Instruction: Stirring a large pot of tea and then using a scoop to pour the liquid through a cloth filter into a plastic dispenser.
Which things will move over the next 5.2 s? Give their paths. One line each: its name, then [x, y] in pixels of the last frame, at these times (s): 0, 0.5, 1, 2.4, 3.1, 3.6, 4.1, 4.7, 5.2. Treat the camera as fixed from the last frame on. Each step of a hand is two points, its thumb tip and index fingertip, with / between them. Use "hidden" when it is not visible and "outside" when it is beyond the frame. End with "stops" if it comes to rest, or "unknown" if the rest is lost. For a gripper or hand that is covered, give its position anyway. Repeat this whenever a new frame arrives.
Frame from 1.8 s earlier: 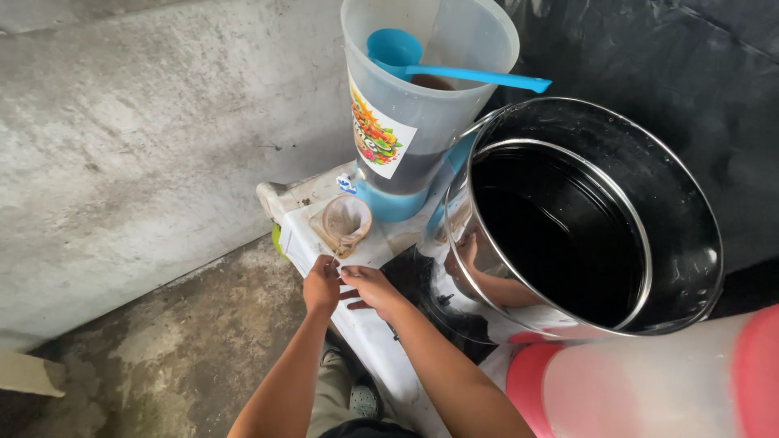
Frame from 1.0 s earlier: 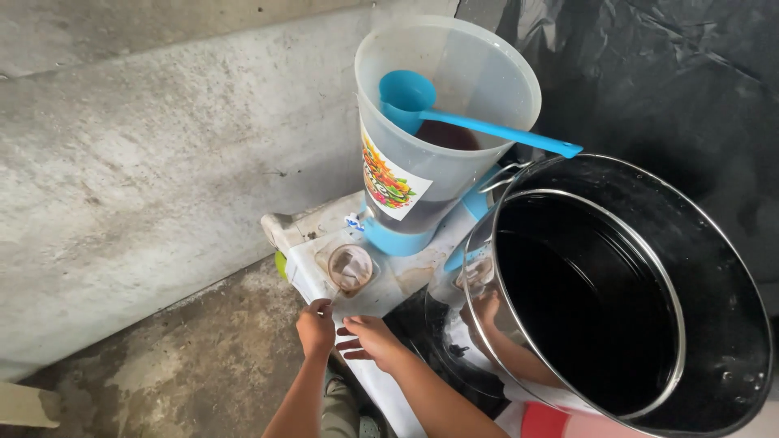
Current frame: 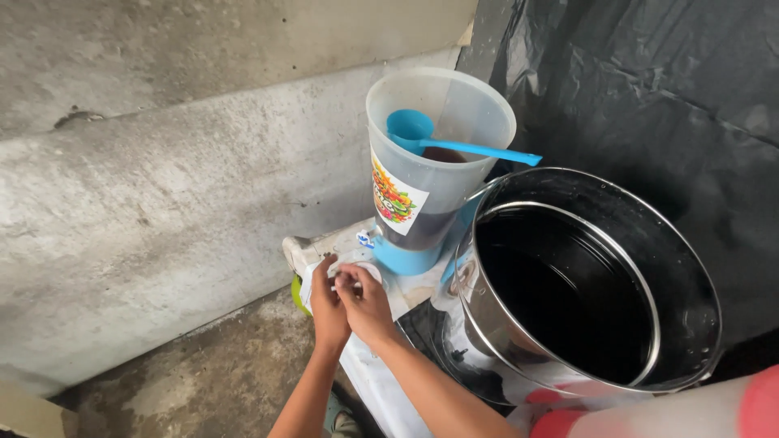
blue long-handled plastic scoop: [450, 145] [450, 145] [447, 141] [511, 90] [694, 207] [601, 267] [568, 287] [569, 274] [564, 252]
left hand: [347, 282]/[329, 258] [403, 164]/[375, 113] [450, 149]/[463, 115] [416, 175]/[424, 147] [446, 200]/[460, 212] [469, 180]/[475, 194] [460, 176]/[461, 187] [463, 183]/[464, 193] [467, 185]/[468, 194]
right hand: [336, 276]/[341, 267] [377, 158]/[383, 126] [482, 123]/[487, 112] [604, 124]/[597, 121] outside [749, 276]/[738, 256] [687, 297]/[677, 277] [639, 256]/[637, 230] [603, 218]/[587, 225]

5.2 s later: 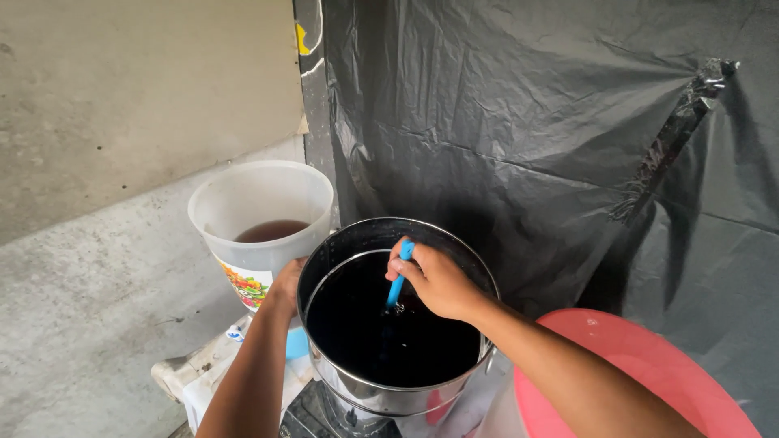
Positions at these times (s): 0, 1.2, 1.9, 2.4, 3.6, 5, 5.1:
blue long-handled plastic scoop: [394, 293] [397, 322] [379, 280] [402, 272] [398, 310] [416, 278] [421, 282]
left hand: [318, 257]/[323, 264] [324, 263]/[327, 270] [326, 258]/[330, 264] [321, 256]/[324, 261] [323, 268]/[325, 272] stops
right hand: [393, 259]/[386, 268] [388, 267]/[379, 275] [404, 231]/[395, 238] [406, 241]/[401, 247] [403, 262]/[398, 267] [421, 248]/[420, 250] [421, 248]/[420, 256]

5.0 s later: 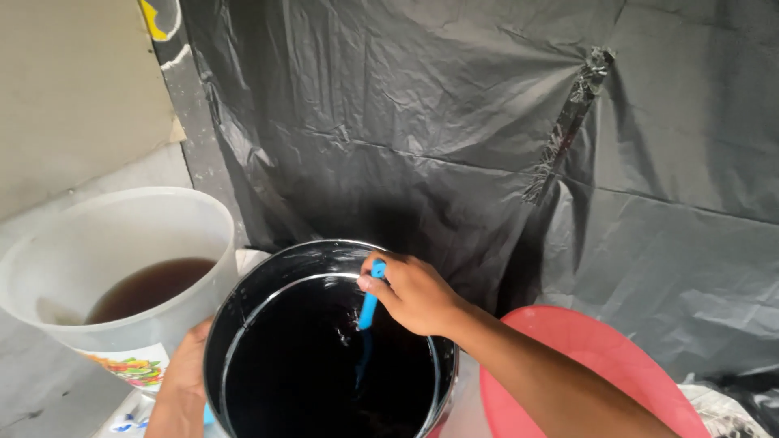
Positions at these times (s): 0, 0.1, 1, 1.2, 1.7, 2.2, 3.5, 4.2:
blue long-handled plastic scoop: [366, 316] [373, 321] [344, 370] [336, 360] [332, 331] [368, 328] [309, 333] [350, 318]
right hand: [366, 281]/[365, 282] [366, 282]/[366, 289] [338, 312]/[333, 318] [347, 294]/[340, 300] [348, 281]/[343, 283] [359, 294]/[355, 294] [347, 279]/[345, 286] [354, 277]/[352, 277]

